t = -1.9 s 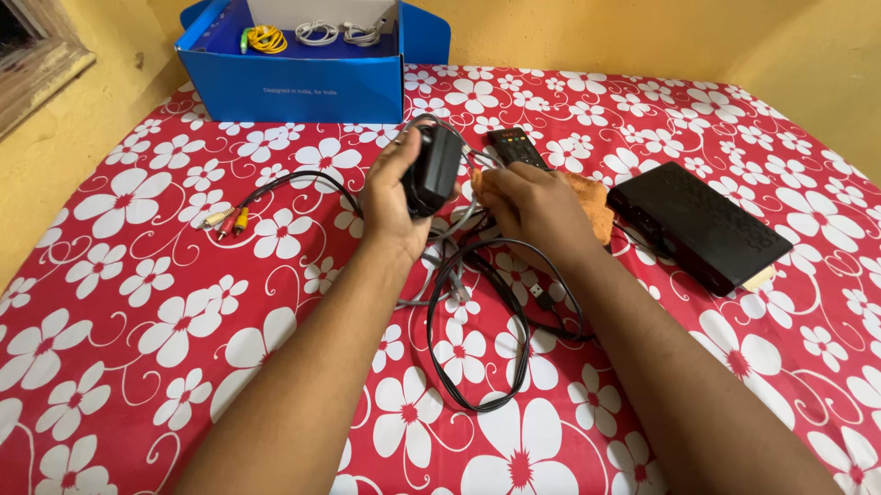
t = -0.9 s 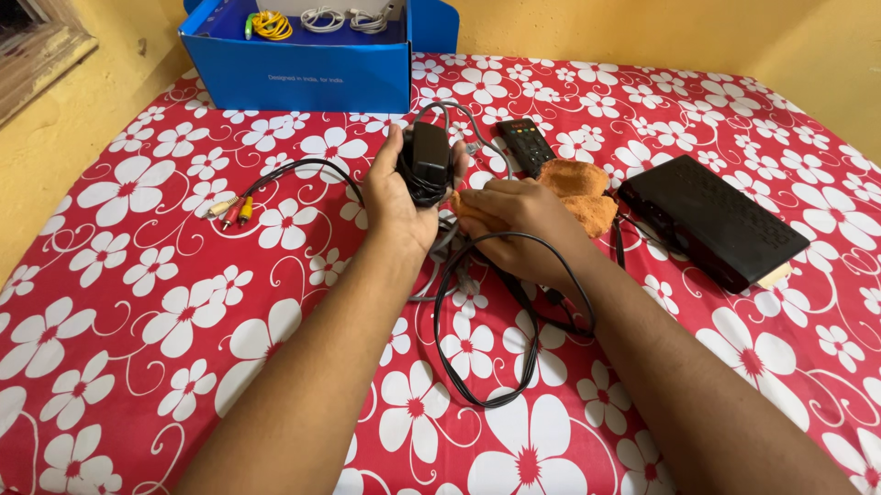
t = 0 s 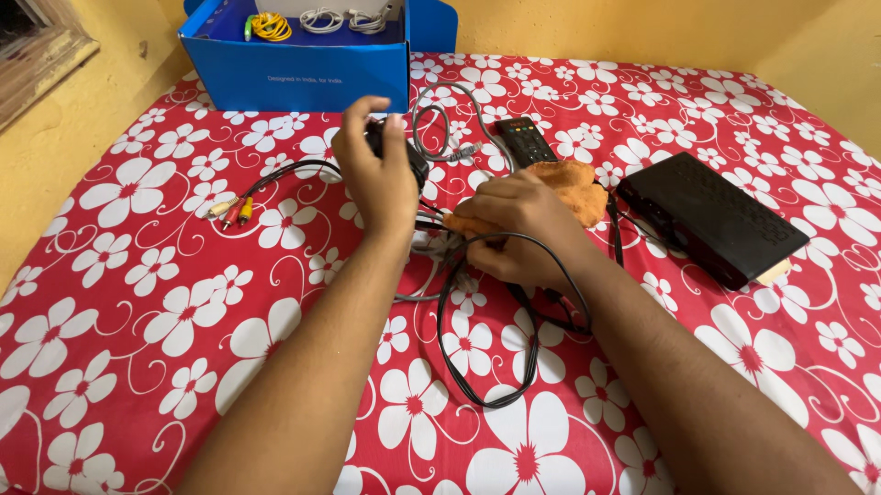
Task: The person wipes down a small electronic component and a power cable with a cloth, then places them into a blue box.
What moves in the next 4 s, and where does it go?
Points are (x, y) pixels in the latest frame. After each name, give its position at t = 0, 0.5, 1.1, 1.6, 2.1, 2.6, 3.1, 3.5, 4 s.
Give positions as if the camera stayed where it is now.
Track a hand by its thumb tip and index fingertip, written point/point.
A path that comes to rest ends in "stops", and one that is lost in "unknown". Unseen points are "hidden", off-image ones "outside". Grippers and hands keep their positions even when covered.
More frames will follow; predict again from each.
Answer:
black power adapter with cord: (402, 154) (455, 176) (470, 187) (471, 190) (471, 216) (478, 208) stops
orange cloth: (567, 193) (602, 196) (512, 184) (550, 190) (504, 219) (518, 217) (511, 217) stops
left hand: (394, 117)/(380, 104) (480, 153)/(477, 147) (492, 209)/(490, 165) (496, 192)/(497, 180) (472, 187)/(495, 190) (498, 175)/(502, 165) (489, 168)/(490, 175) (493, 168)/(492, 174) (487, 163)/(491, 169)
right hand: (478, 248)/(455, 219) (491, 193)/(488, 167) (511, 189)/(504, 162) (552, 133)/(548, 135) (482, 202)/(482, 162) (512, 161)/(531, 149) (519, 153)/(506, 141) (511, 160)/(512, 155) (507, 162)/(511, 144)

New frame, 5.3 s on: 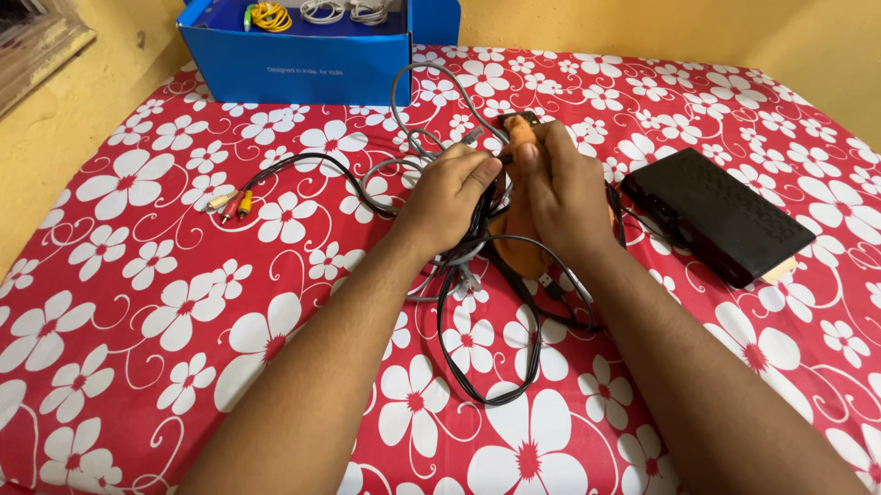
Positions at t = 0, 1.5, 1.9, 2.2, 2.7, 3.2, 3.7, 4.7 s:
black power adapter with cord: (482, 205) (483, 205) (479, 201) (481, 203) (481, 202) (483, 201) (485, 201) (471, 179)
orange cloth: (518, 224) (524, 225) (526, 216) (526, 224) (522, 224) (520, 219) (518, 223) (517, 201)
left hand: (496, 163)/(492, 175) (500, 164)/(497, 164) (492, 156)/(489, 157) (497, 162)/(493, 160) (495, 158)/(494, 160) (497, 161)/(496, 162) (500, 165)/(497, 166) (488, 196)/(482, 135)

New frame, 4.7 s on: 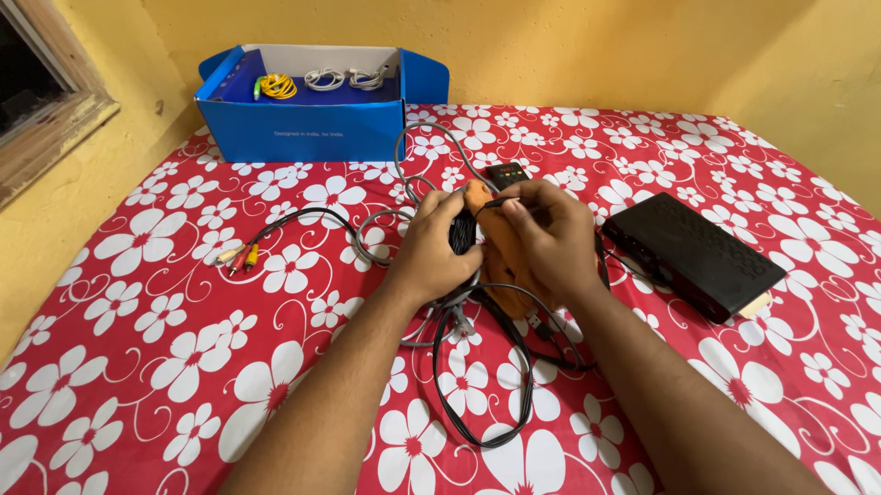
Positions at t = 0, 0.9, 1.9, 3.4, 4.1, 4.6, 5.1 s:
black power adapter with cord: (461, 231) (449, 204) (453, 218) (464, 224) (443, 210) (456, 217) (458, 220)
orange cloth: (504, 250) (513, 265) (501, 268) (508, 276) (504, 289) stops
left hand: (477, 246)/(470, 192) (477, 217)/(454, 161) (471, 237)/(455, 183) (481, 240)/(471, 192) (467, 221)/(444, 180) (480, 233)/(462, 187) (479, 240)/(466, 190)
right hand: (508, 205)/(508, 195) (519, 201)/(505, 196) (511, 198)/(505, 195) (502, 214)/(507, 208) (478, 242)/(494, 198) (496, 211)/(507, 197) (485, 234)/(485, 229)

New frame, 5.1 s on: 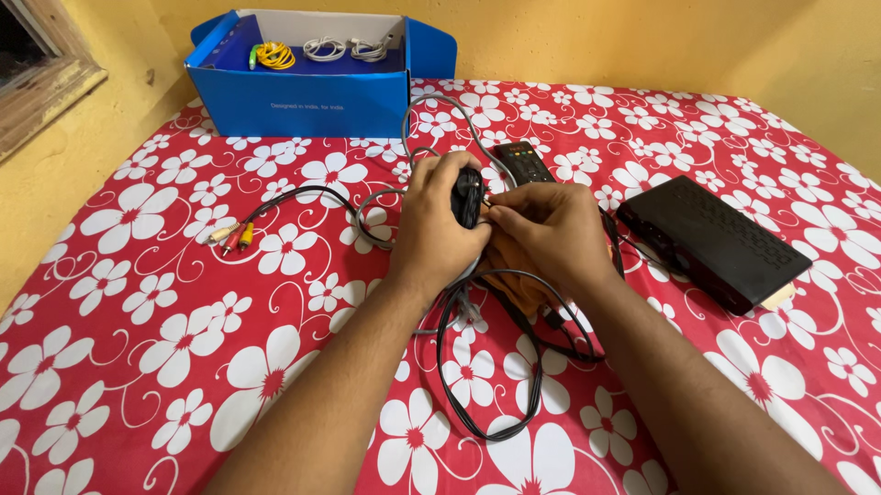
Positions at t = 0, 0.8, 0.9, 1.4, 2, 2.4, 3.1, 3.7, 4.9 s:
left hand: (487, 220)/(474, 164) (497, 223)/(476, 165) (500, 224)/(479, 165) (500, 228)/(474, 172) (497, 223)/(473, 165) (491, 229)/(473, 171) (487, 212)/(440, 147) (480, 218)/(467, 175) (495, 217)/(465, 142)
right hand: (494, 212)/(494, 207) (498, 210)/(513, 202) (498, 211)/(517, 203) (495, 212)/(517, 198) (495, 212)/(509, 206) (493, 216)/(511, 211) (486, 224)/(500, 196) (484, 226)/(474, 210) (532, 174)/(533, 178)

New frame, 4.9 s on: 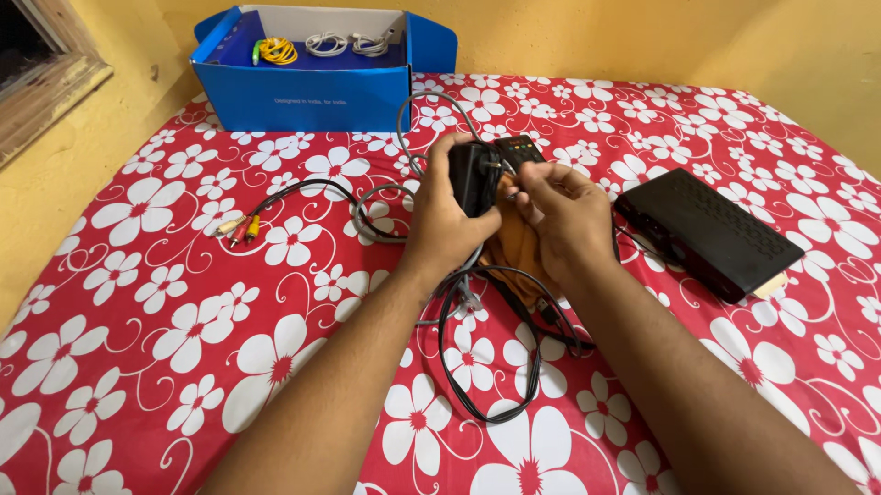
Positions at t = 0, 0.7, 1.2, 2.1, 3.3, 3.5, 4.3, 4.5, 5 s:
left hand: (495, 208)/(466, 136) (495, 213)/(466, 140) (489, 210)/(453, 144) (485, 212)/(455, 146) (494, 211)/(453, 150) (479, 213)/(461, 150) (470, 205)/(462, 172) (466, 200)/(452, 164) (500, 208)/(454, 152)
right hand: (530, 167)/(531, 171) (506, 194)/(516, 189) (505, 199)/(514, 193) (483, 204)/(490, 171) (498, 196)/(493, 186) (483, 214)/(495, 195) (493, 218)/(499, 220) (483, 220)/(488, 216) (500, 200)/(498, 186)

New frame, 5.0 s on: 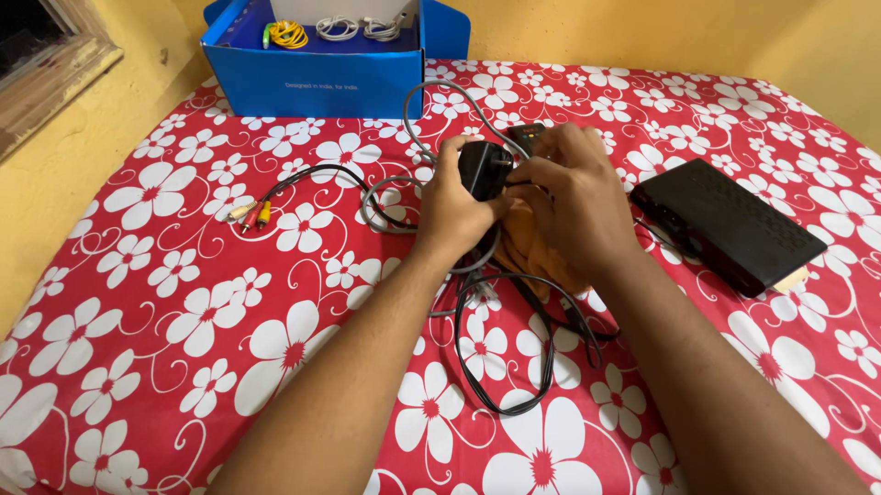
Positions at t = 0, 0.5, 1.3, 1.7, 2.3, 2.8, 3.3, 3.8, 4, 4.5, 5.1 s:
black power adapter with cord: (483, 169) (492, 171) (517, 171) (510, 170) (496, 172) (494, 172) (489, 172) (483, 171) (482, 170) (482, 162) (486, 167)
left hand: (518, 199)/(473, 140) (515, 202)/(474, 128) (522, 209)/(498, 127) (521, 206)/(484, 127) (517, 208)/(471, 138) (518, 211)/(471, 140) (514, 209)/(471, 139) (510, 208)/(467, 142) (505, 208)/(463, 144) (514, 191)/(460, 135) (514, 207)/(478, 154)
right hand: (521, 190)/(520, 176) (521, 185)/(521, 173) (530, 186)/(527, 180) (525, 188)/(519, 181) (515, 187)/(516, 180) (516, 188)/(519, 181) (513, 188)/(505, 179) (507, 186)/(503, 184) (507, 188)/(504, 184) (512, 183)/(509, 164) (521, 186)/(514, 171)

